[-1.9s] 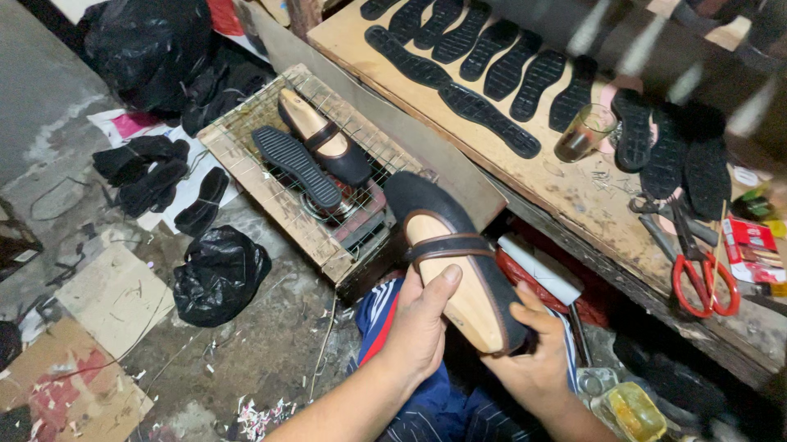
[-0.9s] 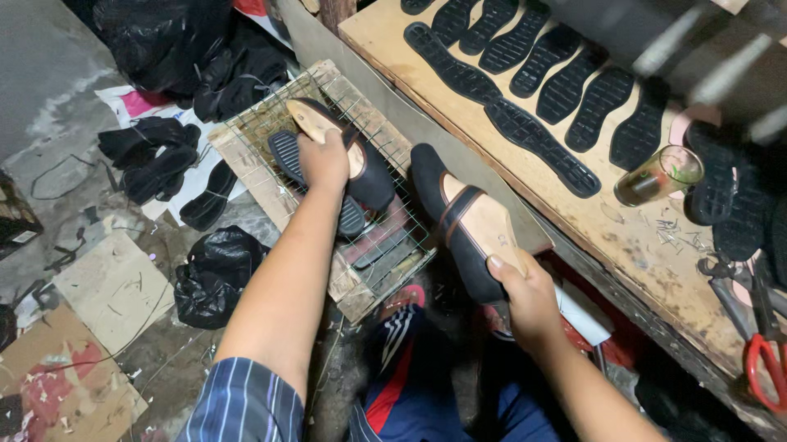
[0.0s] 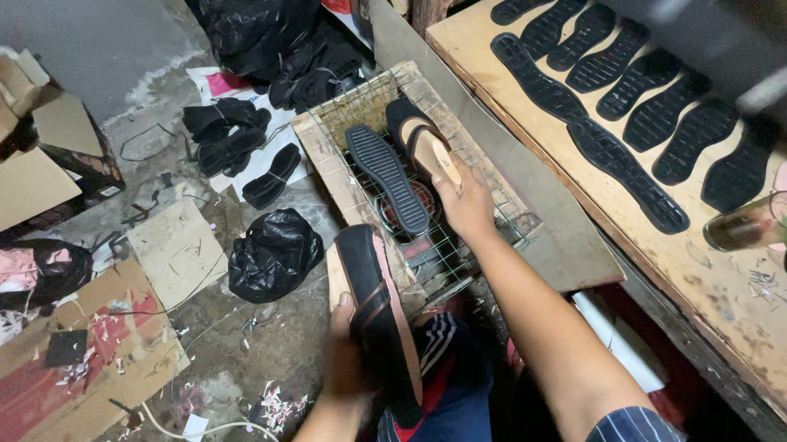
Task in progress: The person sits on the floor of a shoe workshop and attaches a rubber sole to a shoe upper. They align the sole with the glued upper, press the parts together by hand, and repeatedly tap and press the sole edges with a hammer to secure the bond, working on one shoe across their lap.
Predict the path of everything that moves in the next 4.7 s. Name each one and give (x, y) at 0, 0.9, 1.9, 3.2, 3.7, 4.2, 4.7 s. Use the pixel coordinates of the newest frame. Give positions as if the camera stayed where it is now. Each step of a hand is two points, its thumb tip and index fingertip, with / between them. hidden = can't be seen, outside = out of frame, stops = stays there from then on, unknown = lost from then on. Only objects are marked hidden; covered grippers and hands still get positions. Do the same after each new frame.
black strap shoe on a wooden last: (375, 317) (398, 333) outside outside outside outside outside
black ribbed rubber sole: (387, 179) (405, 156) (479, 292) (392, 216) (392, 212) (391, 211) (328, 230)
left hand: (343, 297)/(380, 287) (374, 289)/(398, 278) (481, 291)/(499, 279) (391, 234)/(368, 207) (390, 217)/(368, 193) (397, 221)/(368, 192) (326, 213)/(345, 205)
right hand: (435, 176)/(451, 148) (462, 184)/(442, 176) (561, 367)/(517, 349) (529, 436)/(504, 415) (528, 436)/(503, 416) (528, 437)/(503, 417) (527, 433)/(503, 409)

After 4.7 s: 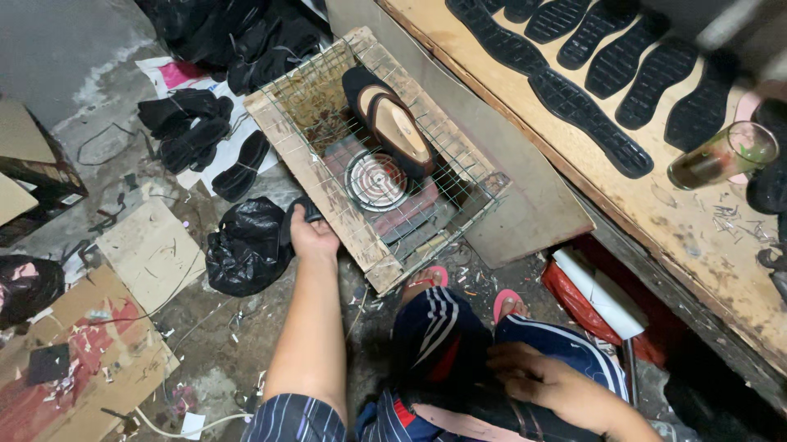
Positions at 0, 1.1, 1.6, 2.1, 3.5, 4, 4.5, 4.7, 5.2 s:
black strap shoe on a wooden last: (486, 415) (478, 406) (475, 406) (514, 361) (258, 237) (352, 206) (357, 197) stops
black ribbed rubber sole: (301, 214) (355, 180) (346, 197) (410, 223) stops
left hand: (296, 197)/(315, 187) (330, 178)/(347, 176) (310, 189)/(322, 188) (406, 233)/(416, 211) (268, 278)/(251, 263) (337, 238)/(325, 214) (338, 227)/(338, 212) (337, 228)/(338, 214) (340, 234)/(330, 209)
right hand: (513, 389)/(490, 369) (515, 394)/(503, 360) outside/(490, 377) (540, 403)/(526, 341) (421, 349)/(420, 306) (425, 338)/(427, 310) stops

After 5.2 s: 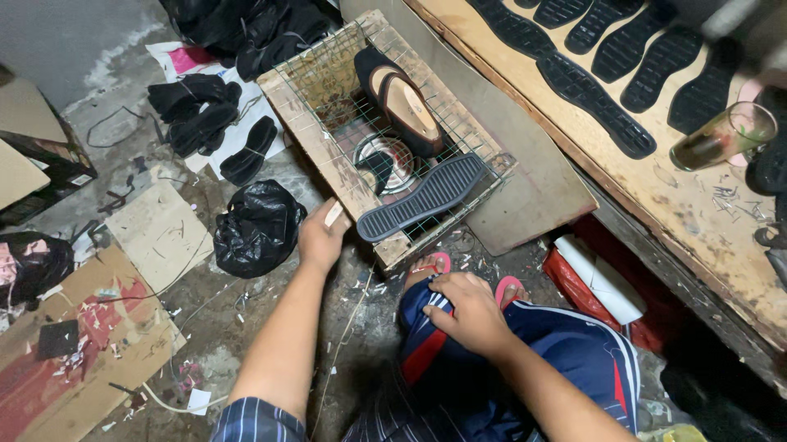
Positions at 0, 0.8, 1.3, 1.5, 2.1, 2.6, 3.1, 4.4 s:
black strap shoe on a wooden last: (366, 182) (375, 302) (302, 254) (302, 239) (373, 177) (376, 174) (308, 241) (424, 340)
left hand: (348, 214)/(339, 190) (315, 316)/(300, 267) (322, 252)/(314, 245) (324, 240)/(307, 238) (375, 188)/(367, 174) (359, 161)/(368, 151) (325, 249)/(328, 243) (398, 312)/(407, 284)
right hand: (428, 311)/(432, 288) (436, 305)/(417, 291) (395, 332)/(404, 283) (409, 330)/(413, 292) (414, 327)/(420, 295) (418, 325)/(424, 295) (431, 326)/(435, 293) (620, 431)/(642, 415)

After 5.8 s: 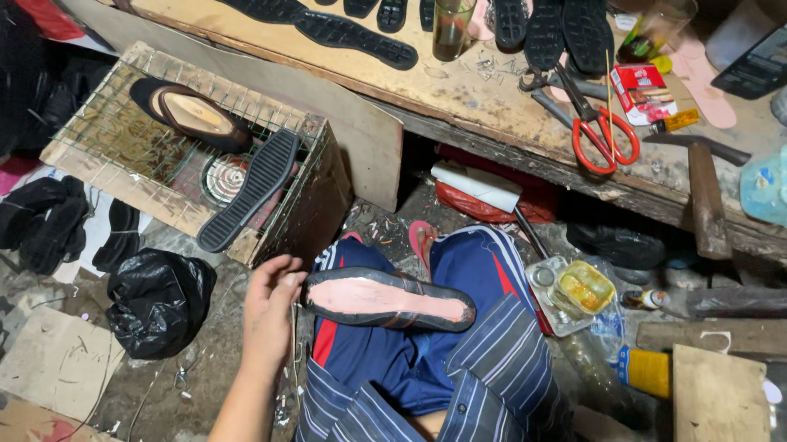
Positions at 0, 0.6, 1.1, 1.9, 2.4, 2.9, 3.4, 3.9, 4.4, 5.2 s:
black strap shoe on a wooden last: (387, 301) (400, 298) (413, 295) (413, 295) (413, 295) (413, 295) (413, 295) (413, 295) (394, 285) (349, 237)
black ribbed rubber sole: (250, 190) (250, 190) (250, 190) (250, 190) (250, 190) (250, 190) (254, 182) (315, 210) (452, 243) (377, 288)
black ribbed rubber sole: hidden (347, 237) (201, 202) (169, 152) (174, 152) (167, 153) stops
left hand: (292, 277)/(291, 258) (324, 231)/(384, 210) (196, 199)/(232, 181) (168, 164)/(193, 131) (207, 156)/(166, 155) (177, 148)/(167, 158) (269, 234)/(241, 202) (351, 254)/(324, 235) (335, 275)/(325, 256) (323, 259)/(338, 205)

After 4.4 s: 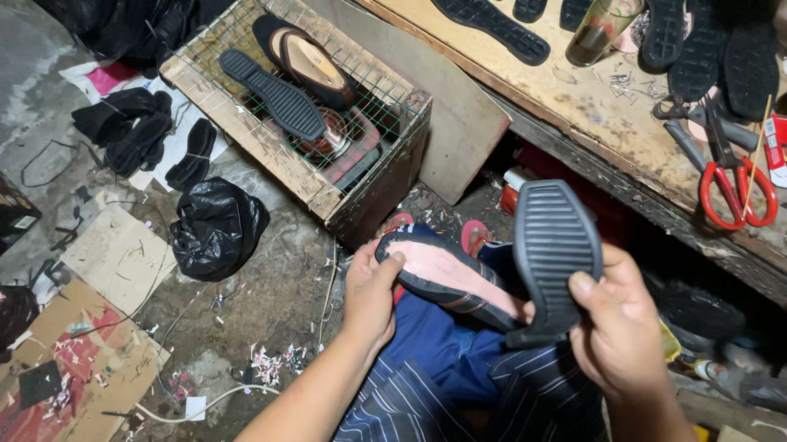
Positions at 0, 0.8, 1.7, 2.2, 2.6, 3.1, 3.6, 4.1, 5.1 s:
black strap shoe on a wooden last: (453, 280) (440, 224) (429, 220) (427, 223) (422, 224) (471, 284) (463, 302) (467, 290) (489, 296)
black ribbed rubber sole: (556, 260) (452, 284) (438, 269) (437, 270) (433, 264) (478, 260) (475, 279) (480, 299) (501, 313)
left hand: (402, 255)/(394, 233) (420, 240)/(447, 190) (447, 248)/(440, 187) (439, 240)/(438, 189) (417, 216)/(410, 175) (389, 231)/(402, 222) (386, 253)/(385, 236) (430, 299)/(415, 246) (440, 317)/(438, 284)
right hand: (584, 279)/(575, 253) (475, 285)/(469, 265) (470, 277)/(462, 256) (467, 279)/(459, 260) (459, 305)/(458, 261) (530, 307)/(542, 253) (513, 335)/(533, 281) (503, 352)/(530, 309) (546, 358)/(579, 307)

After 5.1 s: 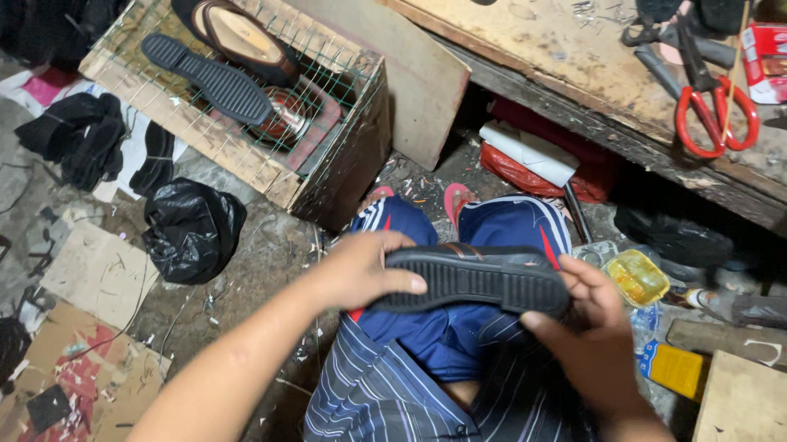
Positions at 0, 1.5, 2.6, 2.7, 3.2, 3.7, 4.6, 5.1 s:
black strap shoe on a wooden last: (472, 260) (458, 284) (463, 272) (459, 272) (440, 264) (432, 279) (455, 258) (459, 255)
black ribbed rubber sole: (470, 284) (465, 314) (462, 328) (458, 328) (472, 300) (449, 300) (462, 271) (467, 265)
left hand: (421, 291)/(416, 257) (471, 218)/(493, 220) (482, 312)/(487, 230) (480, 311)/(485, 231) (450, 298)/(432, 225) (432, 308)/(432, 256) (402, 288)/(397, 252) (397, 272)/(395, 246)
right hand: (532, 317)/(562, 260) (506, 303)/(508, 261) (495, 306)/(512, 265) (491, 309)/(516, 264) (472, 302)/(477, 251) (443, 310)/(455, 283) (409, 292)/(411, 268) (412, 284)/(420, 238)

